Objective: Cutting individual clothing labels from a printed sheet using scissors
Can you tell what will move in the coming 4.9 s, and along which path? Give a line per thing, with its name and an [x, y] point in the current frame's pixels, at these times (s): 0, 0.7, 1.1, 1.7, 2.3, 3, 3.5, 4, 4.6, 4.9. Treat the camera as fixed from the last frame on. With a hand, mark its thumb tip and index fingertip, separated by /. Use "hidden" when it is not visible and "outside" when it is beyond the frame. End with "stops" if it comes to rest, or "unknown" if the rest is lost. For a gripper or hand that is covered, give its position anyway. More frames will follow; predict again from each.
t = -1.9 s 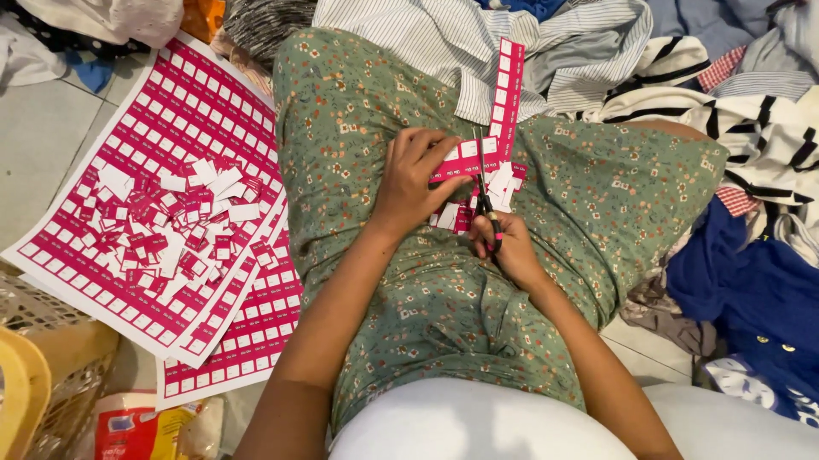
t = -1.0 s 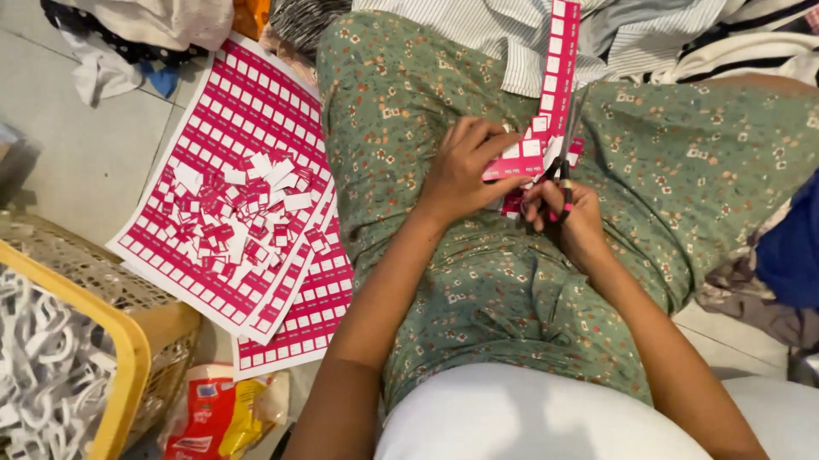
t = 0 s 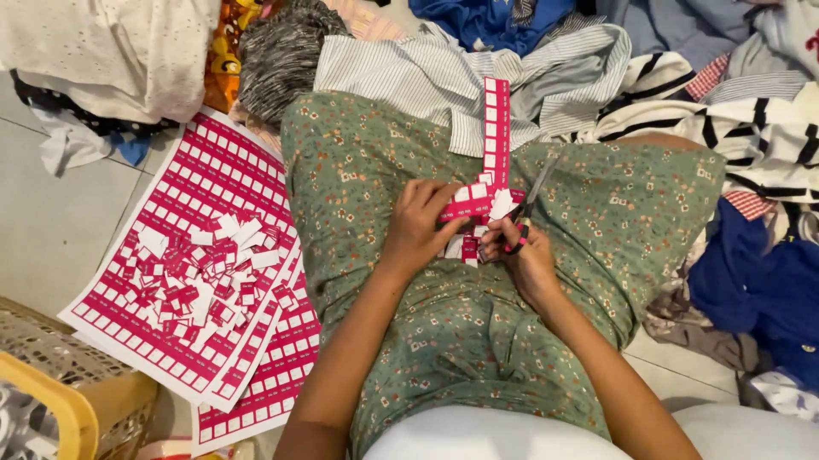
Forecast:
black and pink scissors: [526, 208] [481, 228] stops
right hand: [505, 219]/[491, 226] [478, 248]/[466, 254] [477, 246]/[467, 260] [480, 244]/[465, 263] [480, 241]/[464, 264] [481, 240]/[462, 263] [482, 240]/[465, 263] [480, 242]/[464, 265] stops

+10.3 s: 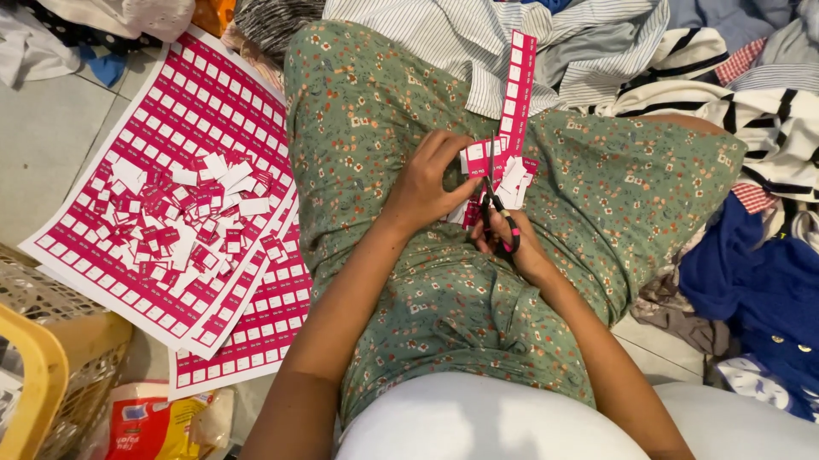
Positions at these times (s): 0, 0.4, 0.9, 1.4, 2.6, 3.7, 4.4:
black and pink scissors: [491, 198] [492, 196] [492, 196] [491, 196] [489, 197] [650, 166] [633, 168]
left hand: [477, 178]/[475, 143] [475, 177]/[472, 140] [473, 177]/[471, 141] [473, 176]/[470, 141] [473, 176]/[471, 140] [519, 392]/[449, 398] [529, 375]/[516, 362]
right hand: [493, 211]/[473, 236] [491, 209]/[479, 236] [488, 209]/[481, 238] [488, 210]/[483, 240] [481, 214]/[483, 240] [653, 184]/[601, 201] [642, 181]/[594, 197]

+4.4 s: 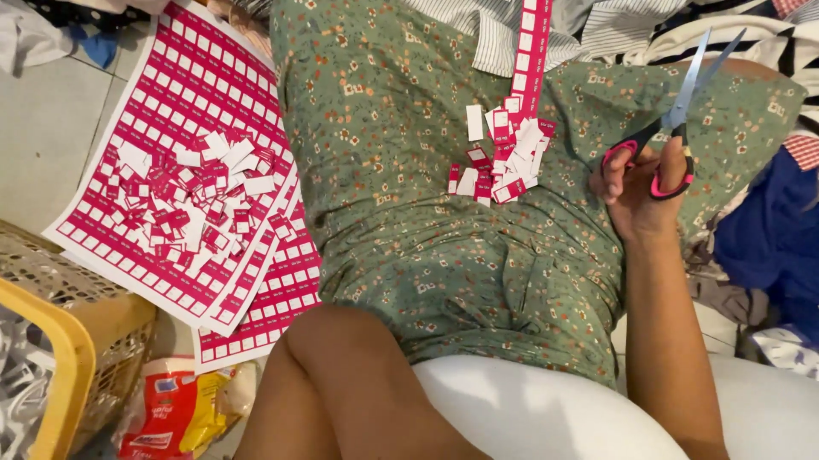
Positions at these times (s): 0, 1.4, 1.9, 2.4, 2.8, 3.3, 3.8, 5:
black and pink scissors: [671, 125] [667, 129] [672, 123] [665, 122] [669, 119] [650, 119] [560, 141] [628, 138]
long pink label strip stack: [531, 51] [567, 73] [579, 97] [576, 98] [576, 100] [548, 111] [479, 66] [443, 190]
small pile of cut labels: [503, 156] [503, 156] [531, 167] [532, 167] [538, 159] stops
left hand: [532, 378]/[521, 359] [546, 110]/[567, 49] [507, 188]/[515, 117] [525, 153]/[537, 155] [520, 172]/[528, 153] [511, 162]/[516, 141] [475, 122]/[482, 94] [442, 217]/[450, 174]
right hand: [682, 141]/[623, 163] [600, 159]/[600, 137] [604, 153]/[609, 140] [604, 151]/[607, 140] [607, 149]/[610, 137] [589, 156]/[594, 139] [511, 194]/[518, 174] [562, 168]/[576, 141]

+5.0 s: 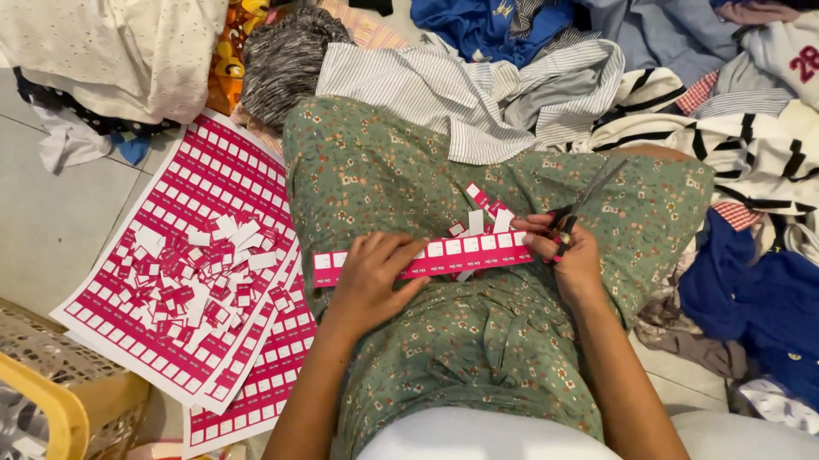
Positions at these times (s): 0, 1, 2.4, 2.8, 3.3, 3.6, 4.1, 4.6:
black and pink scissors: [571, 213] [544, 212] [630, 178] [738, 125] [769, 107] [723, 151] [532, 212] [556, 217]
long pink label strip stack: [425, 258] [414, 253] [390, 233] [395, 235] [397, 231] [395, 234] [388, 236] [392, 221]
left hand: [424, 280]/[428, 244] [481, 265]/[488, 224] [466, 223]/[462, 190] [471, 227]/[467, 194] [472, 225]/[468, 192] [469, 227]/[468, 194] [470, 227]/[461, 188] [470, 229]/[472, 191]
right hand: [523, 239]/[532, 218] [502, 228]/[510, 217] [584, 178]/[606, 172] [731, 164]/[738, 143] [747, 138]/[762, 138] [687, 158]/[679, 165] [490, 231]/[502, 226] [509, 227]/[525, 215]

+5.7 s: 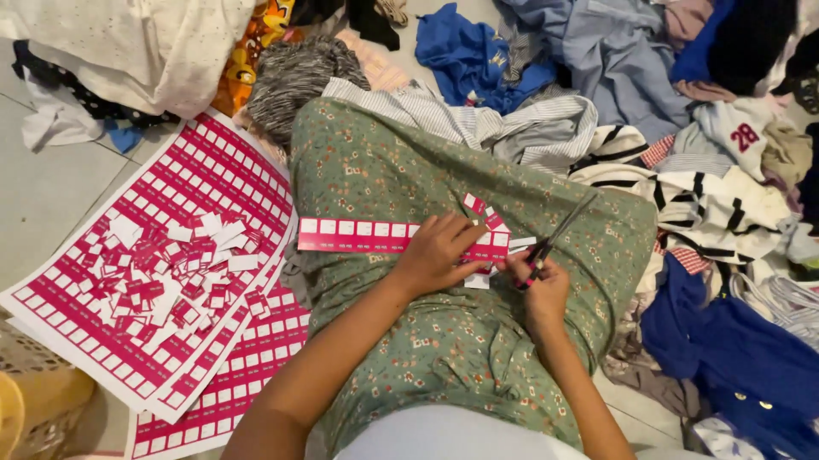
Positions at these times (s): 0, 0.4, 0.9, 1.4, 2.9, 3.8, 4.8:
black and pink scissors: [545, 247] [526, 246] [530, 244] [534, 244] [534, 255] [481, 270] [468, 269]
long pink label strip stack: [403, 239] [393, 245] [396, 249] [400, 248] [388, 255] [376, 248] [375, 246]
left hand: [483, 263]/[487, 227] [480, 267]/[480, 231] [477, 253]/[474, 219] [481, 255]/[480, 217] [458, 265]/[472, 234] [460, 248]/[453, 213] [458, 244]/[454, 214]
right hand: [507, 255]/[514, 258] [494, 261]/[500, 257] [504, 251]/[505, 255] [506, 253]/[505, 241] [503, 265]/[502, 265] [470, 283]/[460, 290] [461, 286]/[451, 290]

